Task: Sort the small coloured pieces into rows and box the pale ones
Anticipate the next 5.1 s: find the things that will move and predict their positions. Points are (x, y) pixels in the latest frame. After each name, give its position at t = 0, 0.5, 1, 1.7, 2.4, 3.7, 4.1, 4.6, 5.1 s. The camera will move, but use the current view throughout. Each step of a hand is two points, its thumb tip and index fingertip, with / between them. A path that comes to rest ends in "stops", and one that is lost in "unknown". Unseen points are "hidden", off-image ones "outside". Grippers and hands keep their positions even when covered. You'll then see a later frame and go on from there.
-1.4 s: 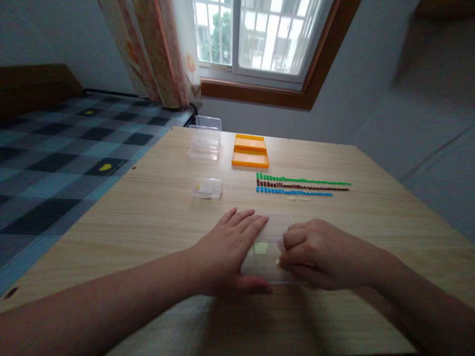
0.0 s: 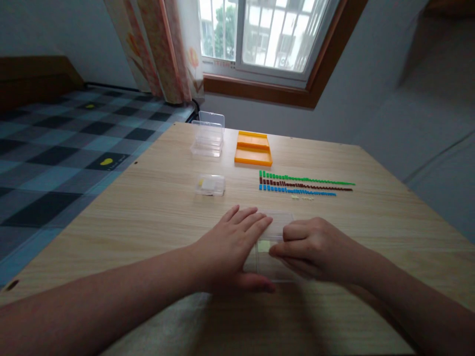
small pale yellow piece: (293, 198) (293, 198) (293, 198) (293, 198) (293, 198) (288, 204) (287, 210) (283, 240) (272, 246)
right hand: (282, 255)/(275, 259) (282, 249)/(278, 254) (282, 249)/(281, 254) (274, 269)/(272, 269) (272, 264)/(269, 267) (292, 205)/(288, 208) (291, 208)/(291, 211) (288, 239)/(287, 245) (283, 247)/(281, 252)

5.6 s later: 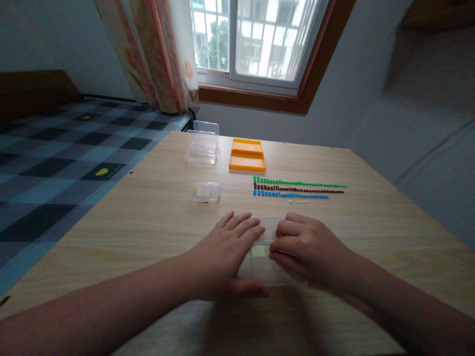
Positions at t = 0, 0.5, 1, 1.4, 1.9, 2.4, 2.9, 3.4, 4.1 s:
small pale yellow piece: (291, 203) (291, 203) (291, 203) (291, 203) (291, 203) (289, 202) (290, 208) (271, 257) (267, 251)
right hand: (273, 250)/(280, 258) (276, 251)/(275, 259) (275, 254)/(277, 261) (277, 253)/(274, 259) (302, 198)/(297, 199) (292, 203)/(291, 206) (295, 210)/(292, 214) (280, 256)/(278, 263) (277, 255)/(275, 259)

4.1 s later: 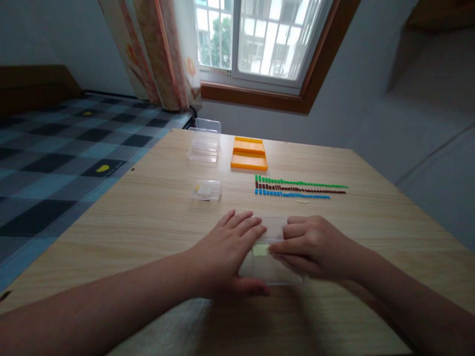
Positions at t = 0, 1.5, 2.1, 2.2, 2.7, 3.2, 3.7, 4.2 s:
small pale yellow piece: (298, 202) (298, 202) (298, 202) (298, 202) (298, 201) (297, 200) (273, 259) (274, 261)
right hand: (279, 254)/(276, 259) (280, 257)/(278, 262) (310, 197)/(305, 198) (308, 199)/(302, 199) (301, 200)/(297, 201) (301, 200)/(299, 203) (281, 260)/(280, 268) (287, 259)/(280, 265)

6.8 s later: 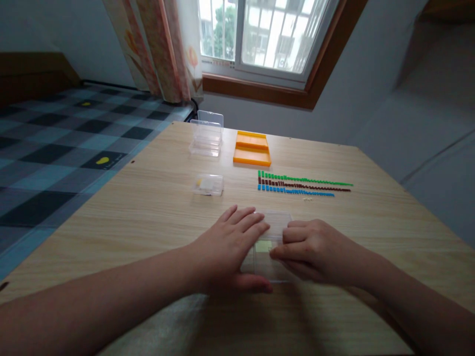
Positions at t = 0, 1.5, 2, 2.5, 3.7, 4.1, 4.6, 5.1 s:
small pale yellow piece: (305, 200) (295, 207) (274, 255) (278, 255) (273, 251) stops
right hand: (283, 257)/(275, 261) (300, 208)/(296, 213) (281, 253)/(286, 263) (292, 261)/(290, 268) (282, 255)/(282, 261) (282, 257)/(284, 263) (280, 254)/(282, 260) (280, 252)/(284, 259)

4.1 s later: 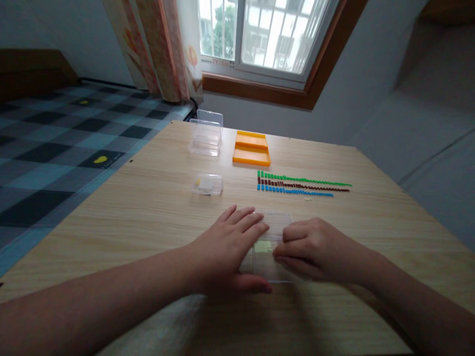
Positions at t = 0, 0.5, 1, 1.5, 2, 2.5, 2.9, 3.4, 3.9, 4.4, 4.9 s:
small pale yellow piece: (307, 200) (307, 200) (307, 200) (307, 200) (307, 200) (307, 200) (307, 200) (303, 197) (275, 254) (280, 248) (277, 250)
right hand: (281, 257)/(283, 263) (279, 254)/(281, 260) (279, 252)/(283, 259) (281, 256)/(282, 262) (280, 258)/(275, 262) (324, 182)/(319, 183) (313, 195)/(306, 195) (306, 196)/(303, 200) (283, 256)/(290, 267) (289, 249)/(286, 255) (287, 253)/(288, 261)

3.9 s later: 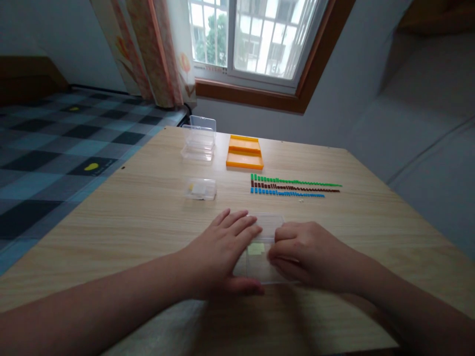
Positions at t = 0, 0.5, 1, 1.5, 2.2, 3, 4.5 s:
right hand: (277, 258)/(284, 269) (282, 251)/(279, 258) (280, 255)/(282, 263) (277, 260)/(270, 263) stops

